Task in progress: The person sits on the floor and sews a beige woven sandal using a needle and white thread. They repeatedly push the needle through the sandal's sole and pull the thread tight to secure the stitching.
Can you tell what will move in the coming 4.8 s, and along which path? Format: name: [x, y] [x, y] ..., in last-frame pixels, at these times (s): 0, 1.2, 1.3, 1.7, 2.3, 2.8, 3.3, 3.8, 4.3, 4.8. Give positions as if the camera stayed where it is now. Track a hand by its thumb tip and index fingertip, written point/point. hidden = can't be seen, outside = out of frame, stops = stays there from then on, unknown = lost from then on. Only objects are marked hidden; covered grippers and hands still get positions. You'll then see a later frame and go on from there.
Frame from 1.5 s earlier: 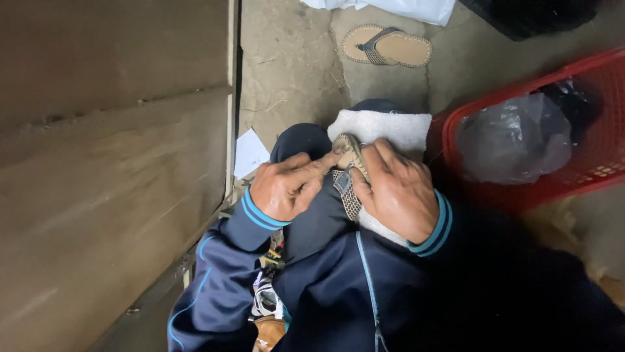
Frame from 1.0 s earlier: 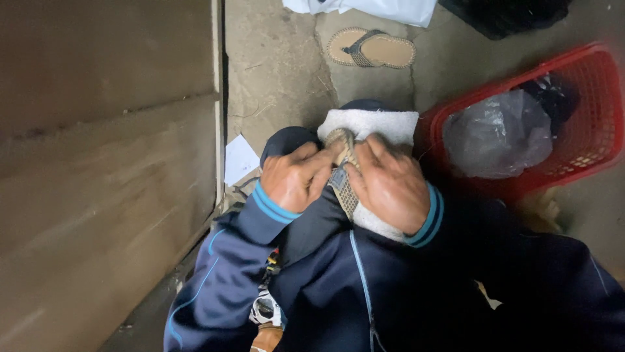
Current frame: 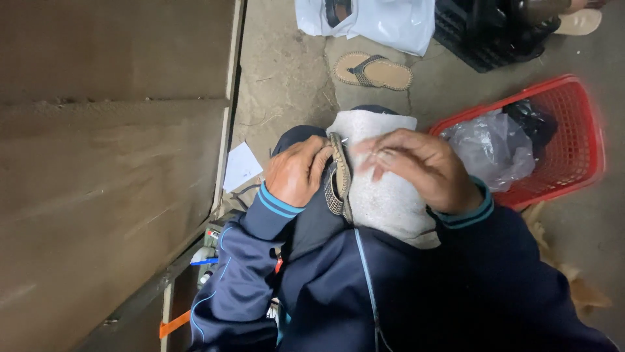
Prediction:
beige woven sandal: [338, 179] [334, 182] [334, 182] [334, 182] [334, 180] [351, 171] [358, 171] [351, 171] [345, 175] [351, 170]
sewing needle with handle (awl): hidden hidden hidden [293, 163] [316, 161] [337, 159] [346, 153] hidden hidden hidden
white thread: [356, 149] [304, 154] [304, 154] [310, 149] [321, 153] [333, 154] [278, 175] [255, 185] [305, 166] [276, 174]
left hand: [327, 148]/[327, 154] [291, 168]/[284, 191] [285, 164]/[292, 185] [301, 164]/[291, 184] [316, 166]/[318, 169] [340, 166]/[331, 183] [344, 146]/[343, 154] [157, 219]/[164, 212] [276, 171]/[273, 161] [343, 169]/[348, 163]
right hand: [384, 154]/[370, 162] [401, 168]/[391, 150] [462, 175]/[453, 148] [516, 247]/[492, 211] [337, 177]/[337, 142] [367, 157]/[371, 150] [374, 155]/[385, 168] [370, 161]/[386, 170] [418, 127]/[436, 114] [379, 143]/[383, 161]

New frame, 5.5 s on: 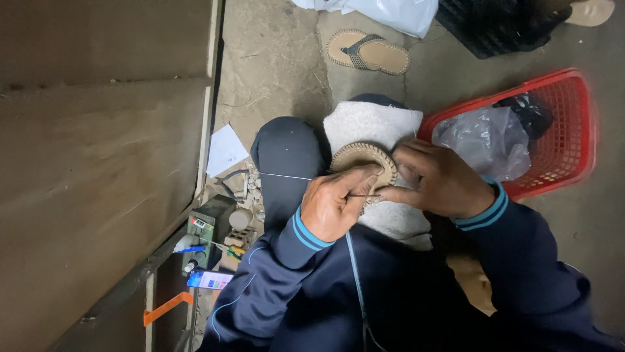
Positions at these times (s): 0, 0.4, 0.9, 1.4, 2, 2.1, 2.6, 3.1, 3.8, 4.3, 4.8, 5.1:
beige woven sandal: [364, 174] [366, 173] [386, 173] [378, 171] [379, 168] [378, 168] [367, 165] [353, 159] [329, 174] [320, 178] stops
sewing needle with handle (awl): [359, 196] [364, 190] [309, 160] [391, 146] [393, 141] [393, 141] [371, 138] [345, 139] [312, 140] [311, 130] [288, 142] [276, 148]
white thread: [285, 177] [287, 179] [336, 165] [313, 160] [313, 160] [313, 160] [313, 160] [325, 148] [342, 131] [330, 154] [336, 147] [336, 142]
left hand: [376, 174]/[381, 177] [376, 170]/[380, 171] [308, 178]/[311, 159] [374, 176]/[381, 160] [375, 169]/[386, 150] [375, 169]/[386, 152] [348, 166]/[362, 149] [339, 146]/[355, 133] [307, 150]/[314, 135] [301, 140]/[306, 135] [306, 138]/[301, 150] [300, 138]/[294, 146]
right hand: [376, 193]/[406, 178] [379, 186]/[405, 183] [423, 145]/[415, 137] [391, 148]/[396, 144] [391, 145]/[403, 147] [393, 145]/[404, 148] [377, 145]/[395, 151] [358, 139]/[374, 143] [399, 140]/[409, 128] [336, 153]/[334, 147] [334, 144]/[325, 128] [347, 139]/[333, 116]

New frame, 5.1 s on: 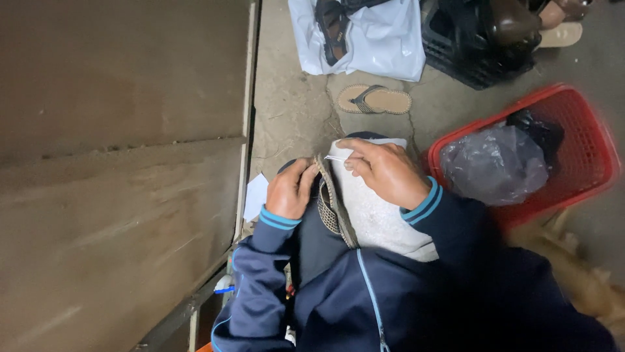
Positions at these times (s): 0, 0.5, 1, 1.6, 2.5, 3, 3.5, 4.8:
beige woven sandal: [335, 201] [332, 198] [328, 202] [338, 196] [350, 193] [355, 192] [355, 192] [340, 192]
sewing needle with handle (awl): [297, 180] [284, 190] [297, 174] [315, 169] [331, 168] [341, 167] hidden [314, 178]
white thread: [334, 158] [303, 172] [305, 171] [316, 165] [331, 156] [346, 155] [286, 199] [318, 164]
left hand: [314, 166]/[310, 175] [279, 192]/[270, 218] [294, 177]/[295, 199] [319, 174]/[308, 156] [325, 160]/[318, 169] [336, 170]/[339, 158] [341, 164]/[343, 164] [328, 170]/[330, 164]
right hand: [351, 162]/[338, 146] [340, 162]/[332, 155] [362, 186]/[367, 197] [336, 172]/[344, 164] [355, 157]/[368, 165] [360, 158]/[375, 165] [360, 157]/[374, 163] [350, 153]/[352, 163]

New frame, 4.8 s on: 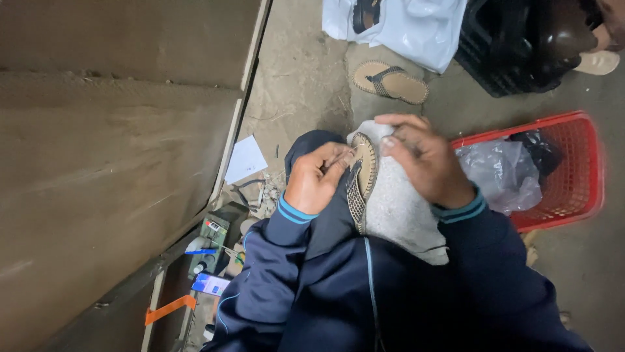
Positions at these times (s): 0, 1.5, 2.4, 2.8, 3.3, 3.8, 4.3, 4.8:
beige woven sandal: [360, 182] [374, 177] [410, 190] [410, 191] [413, 189] [409, 190] [368, 198] [371, 192]
sewing needle with handle (awl): [335, 160] [358, 164] [350, 162] [401, 154] [417, 141] [412, 143] hidden hidden
white thread: [352, 149] [318, 156] [378, 178] [363, 162] stops
left hand: [353, 155]/[355, 149] [368, 159]/[376, 150] [344, 183]/[349, 164] [388, 176]/[397, 156] [399, 164]/[407, 146] [393, 166]/[403, 150] [327, 168]/[340, 153] [333, 157]/[355, 146]
right hand: [387, 143]/[384, 154] [369, 176]/[390, 172] [419, 152]/[417, 152] [418, 153]/[418, 150] [419, 154]/[418, 151] [420, 153]/[421, 151] [355, 164]/[364, 162] [362, 157]/[367, 152]

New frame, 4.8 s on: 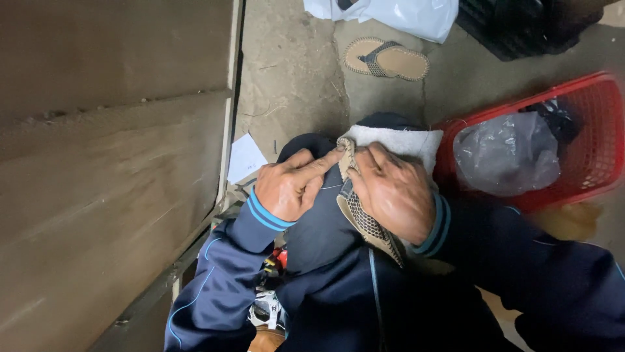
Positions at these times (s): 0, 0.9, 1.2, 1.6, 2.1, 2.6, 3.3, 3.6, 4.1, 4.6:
beige woven sandal: [363, 200] [310, 301] [322, 303] [322, 314] [347, 204] [349, 187] [345, 182] [343, 180] [348, 182] [355, 186]
sewing needle with handle (awl): hidden hidden hidden [309, 322] hidden hidden hidden hidden hidden [279, 164]
white thread: [330, 187] [330, 187] [330, 187] [330, 187] [330, 187] [330, 187] [409, 121] [352, 123] [355, 127] [315, 149]
left hand: [318, 169]/[341, 154] [287, 315]/[291, 295] [292, 331]/[299, 313] [294, 332]/[302, 316] [334, 182]/[338, 173] [330, 156]/[337, 152] [330, 140]/[333, 146] [323, 142]/[324, 145] [331, 143]/[330, 147] [271, 171]/[266, 191]
right hand: [349, 165]/[356, 157] [316, 334]/[312, 316] [324, 337]/[331, 316] [322, 340]/[329, 308] [342, 209]/[358, 205] [447, 104]/[462, 105] [417, 142]/[392, 148] [362, 136]/[352, 124] [360, 149]/[345, 114] [351, 140]/[343, 124]

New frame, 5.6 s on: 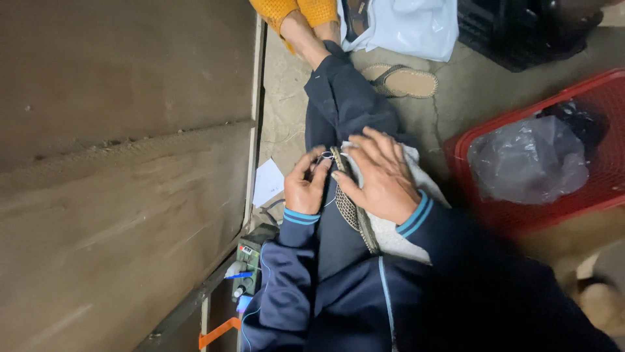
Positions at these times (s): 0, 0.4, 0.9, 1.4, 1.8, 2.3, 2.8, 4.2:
sewing needle with handle (awl): [317, 161] [316, 184] [300, 186] [321, 176] [318, 173] [309, 176] [307, 161] hidden
white thread: [327, 156] [327, 170] [326, 167] [329, 166] [329, 158] [327, 157] [331, 154] [315, 175]
left hand: [325, 162]/[323, 151] [310, 186]/[308, 208] [300, 191]/[298, 199] [317, 175]/[312, 199] [335, 174]/[322, 161] [323, 170]/[318, 163] [314, 158]/[313, 157] [243, 220]/[232, 212]
right hand: [336, 175]/[347, 152] [339, 174]/[359, 175] [398, 144]/[391, 151] [362, 161]/[361, 142] [370, 151]/[371, 153] [377, 153]/[382, 153] [375, 158]/[380, 158] [345, 159]/[350, 153]

